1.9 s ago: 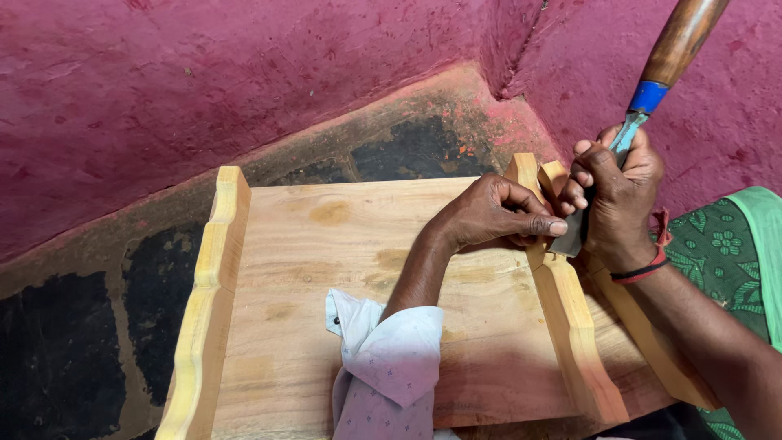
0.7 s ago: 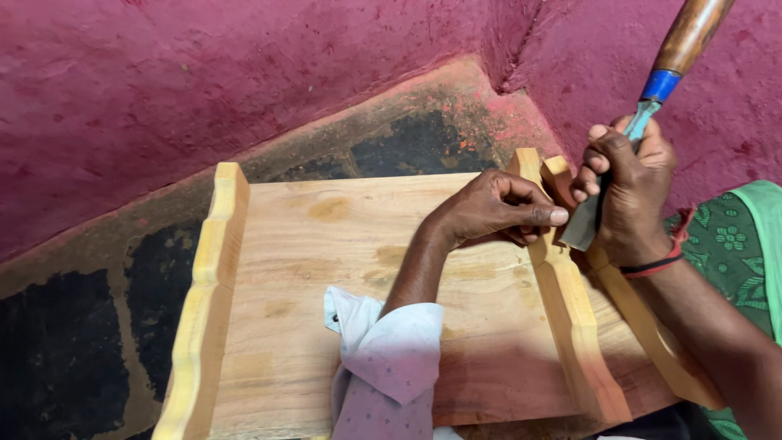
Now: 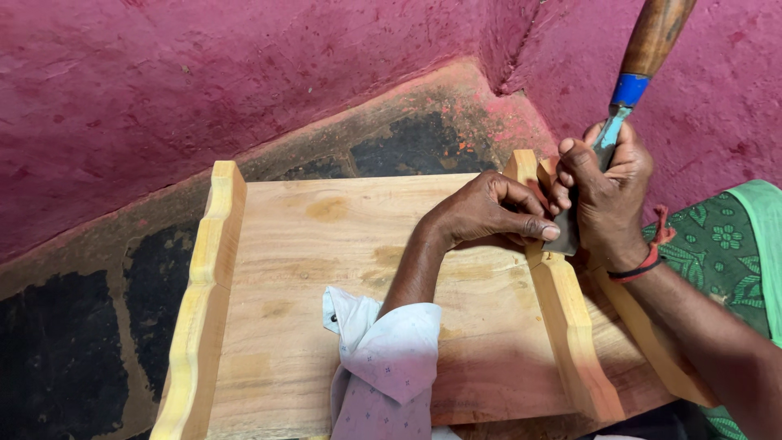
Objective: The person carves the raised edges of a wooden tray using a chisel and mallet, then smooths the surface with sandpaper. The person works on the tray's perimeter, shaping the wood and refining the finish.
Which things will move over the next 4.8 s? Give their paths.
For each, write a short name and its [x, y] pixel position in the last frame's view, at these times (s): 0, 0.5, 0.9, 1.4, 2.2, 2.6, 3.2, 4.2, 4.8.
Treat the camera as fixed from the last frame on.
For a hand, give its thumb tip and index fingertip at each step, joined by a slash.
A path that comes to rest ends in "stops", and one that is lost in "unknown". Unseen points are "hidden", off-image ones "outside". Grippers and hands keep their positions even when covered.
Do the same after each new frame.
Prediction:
chisel with wooden handle and blue collar: [620, 114] [595, 114] [597, 107] [585, 106] [589, 117] [592, 121] [577, 116] [648, 64] [626, 56]
left hand: [550, 231]/[542, 230] [547, 238]/[550, 226] [552, 224]/[549, 221] [534, 215]/[543, 216] [544, 246]/[553, 226] [544, 248]/[553, 227] [538, 244]/[548, 227] [546, 236]/[539, 221] [485, 153]/[493, 151]
right hand: [570, 141]/[589, 146] [549, 152]/[566, 160] [579, 122]/[570, 139] [581, 115]/[548, 132] [576, 133]/[562, 158] [576, 140]/[567, 162] [573, 127]/[559, 154] [648, 67]/[623, 96] [630, 68]/[626, 75]

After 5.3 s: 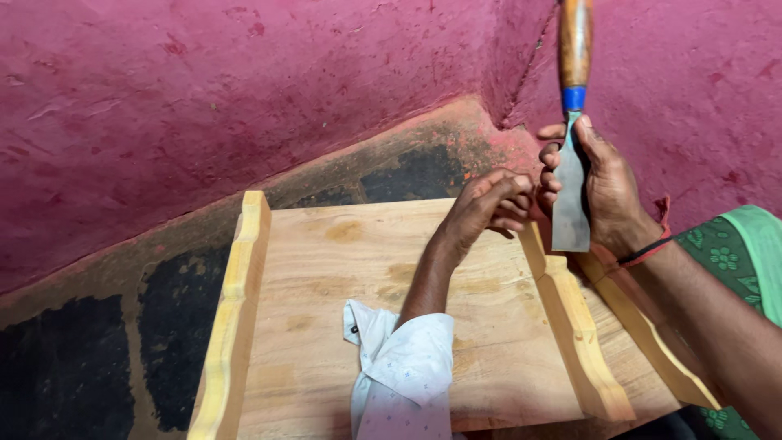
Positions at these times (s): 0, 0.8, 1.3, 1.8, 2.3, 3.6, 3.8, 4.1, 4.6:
chisel with wooden handle and blue collar: [573, 117] [573, 133] [571, 142] [587, 137] [589, 137] [574, 138] [573, 140] [565, 147] [590, 131]
left hand: [519, 180]/[525, 190] [550, 238]/[538, 236] [551, 252]/[540, 248] [551, 244]/[541, 247] [550, 245]/[539, 247] [550, 252]/[541, 251] [550, 253]/[539, 251] [553, 264]/[541, 256] [553, 246]/[543, 254]
right hand: [586, 118]/[546, 134] [576, 135]/[559, 154] [573, 145]/[558, 168] [590, 139]/[572, 161] [592, 140]/[574, 160] [574, 144]/[560, 167] [572, 146]/[558, 169] [559, 156]/[551, 179] [591, 135]/[575, 158]

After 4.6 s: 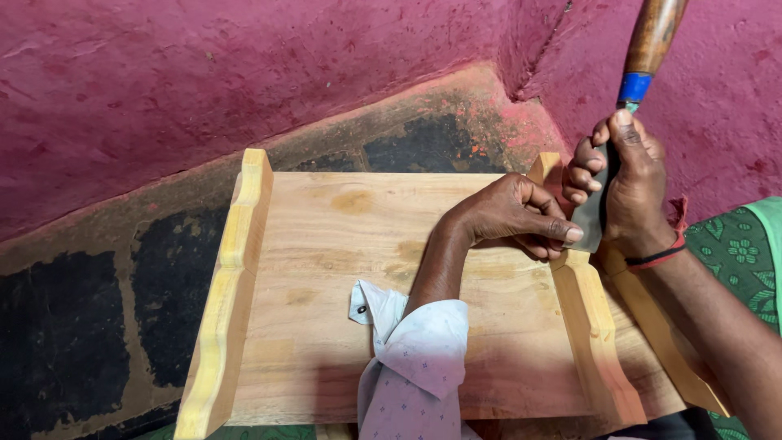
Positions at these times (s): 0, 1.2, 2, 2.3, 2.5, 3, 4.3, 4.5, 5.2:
chisel with wooden handle and blue collar: [628, 108] [611, 117] [586, 126] [660, 91] [683, 71] [624, 170] [601, 211] [599, 223] [606, 259]
left hand: [576, 232]/[562, 239] [568, 245]/[564, 227] [565, 254]/[559, 230] [578, 248]/[574, 242] [580, 243]/[559, 230] [559, 197]/[534, 198] [505, 165]/[456, 158] [453, 168]/[402, 143] [437, 173]/[392, 171]
right hand: [629, 112]/[607, 137] [604, 130]/[585, 157] [579, 143]/[566, 164] [661, 88]/[651, 116] [696, 74]/[656, 102] [599, 225]/[599, 205] [574, 286]/[608, 246] [575, 294]/[615, 255] [573, 319]/[626, 300]

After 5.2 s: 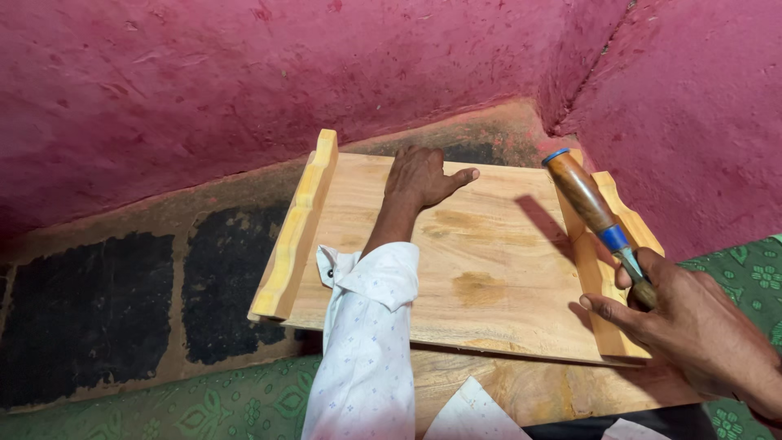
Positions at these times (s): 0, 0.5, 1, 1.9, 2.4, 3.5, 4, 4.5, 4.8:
chisel with wooden handle and blue collar: [624, 254] [729, 283] [683, 216] [624, 130] [560, 129] [627, 124] [726, 202] [728, 300] [701, 306]
pale wooden tray with scalloped rails: [446, 253] [448, 252] [461, 273] [462, 240] [485, 269] [454, 251] [441, 232] [457, 238] [458, 242]
darker wooden tray with scalloped rails: [641, 257] [652, 281] [647, 248] [530, 97] [481, 116] [527, 311] stops
left hand: [476, 176]/[436, 174] [460, 178]/[413, 171] [437, 192]/[403, 195] [397, 213]/[370, 237] [402, 300]/[352, 332] [374, 220]/[345, 259] [408, 148]/[362, 157] [443, 154]/[405, 122] [459, 157]/[417, 117]
right hand: [592, 304]/[641, 292] [675, 315]/[711, 319] [695, 364]/[731, 370] [595, 140]/[599, 141] [543, 144]/[541, 142] [577, 167]/[619, 146] [643, 245]/[700, 228] [632, 327]/[685, 305] [629, 337]/[671, 314]

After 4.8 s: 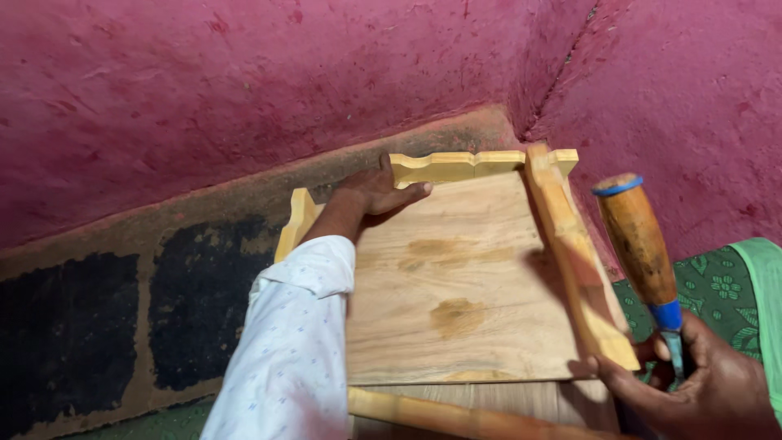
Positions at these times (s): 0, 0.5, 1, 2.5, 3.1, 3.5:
chisel with wooden handle and blue collar: [673, 339] [654, 334] [645, 317] [452, 165] [471, 172] [471, 160]
pale wooden tray with scalloped rails: [434, 281] [441, 285] [432, 329] [425, 298] stops
darker wooden tray with scalloped rails: [489, 409] [490, 144] [428, 177] [396, 189] [410, 187] [410, 187]
left hand: [433, 186]/[389, 141] [444, 168]/[411, 148] [373, 221]/[333, 234] [440, 195]/[403, 179] [440, 194]/[407, 178] [431, 197]/[400, 184]
right hand: [606, 370]/[645, 345] [613, 368]/[632, 322] [620, 367]/[610, 310] [446, 167]/[437, 178] [470, 186]/[459, 180] [472, 177]/[457, 166]

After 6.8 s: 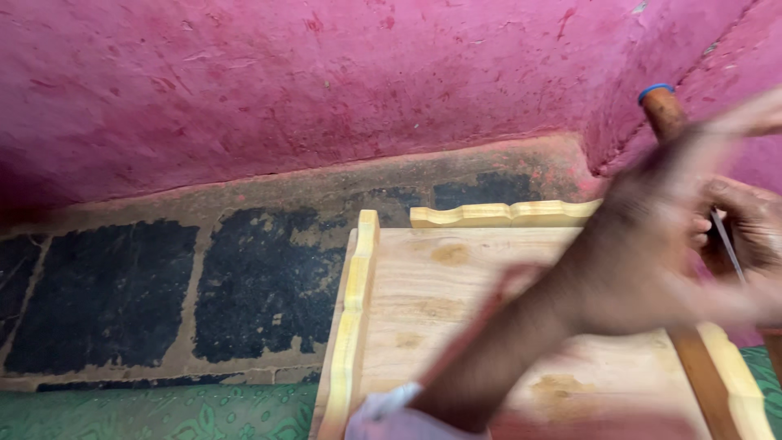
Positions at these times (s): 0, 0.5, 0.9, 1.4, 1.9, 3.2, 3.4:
chisel with wooden handle and blue collar: [701, 189] [689, 199] [707, 186] [733, 157] [727, 161] [705, 121] [714, 124]
pale wooden tray with scalloped rails: [519, 332] [518, 329] [513, 333] [498, 333] [486, 327] stops
darker wooden tray with scalloped rails: [519, 215] [489, 214] [482, 212] [502, 203] [496, 204] stops
right hand: [683, 190]/[660, 179] [692, 196]/[665, 198] [697, 188]/[693, 188] [736, 168]/[709, 154] [732, 170]/[701, 171] [708, 120]/[682, 124] [705, 123]/[690, 124]

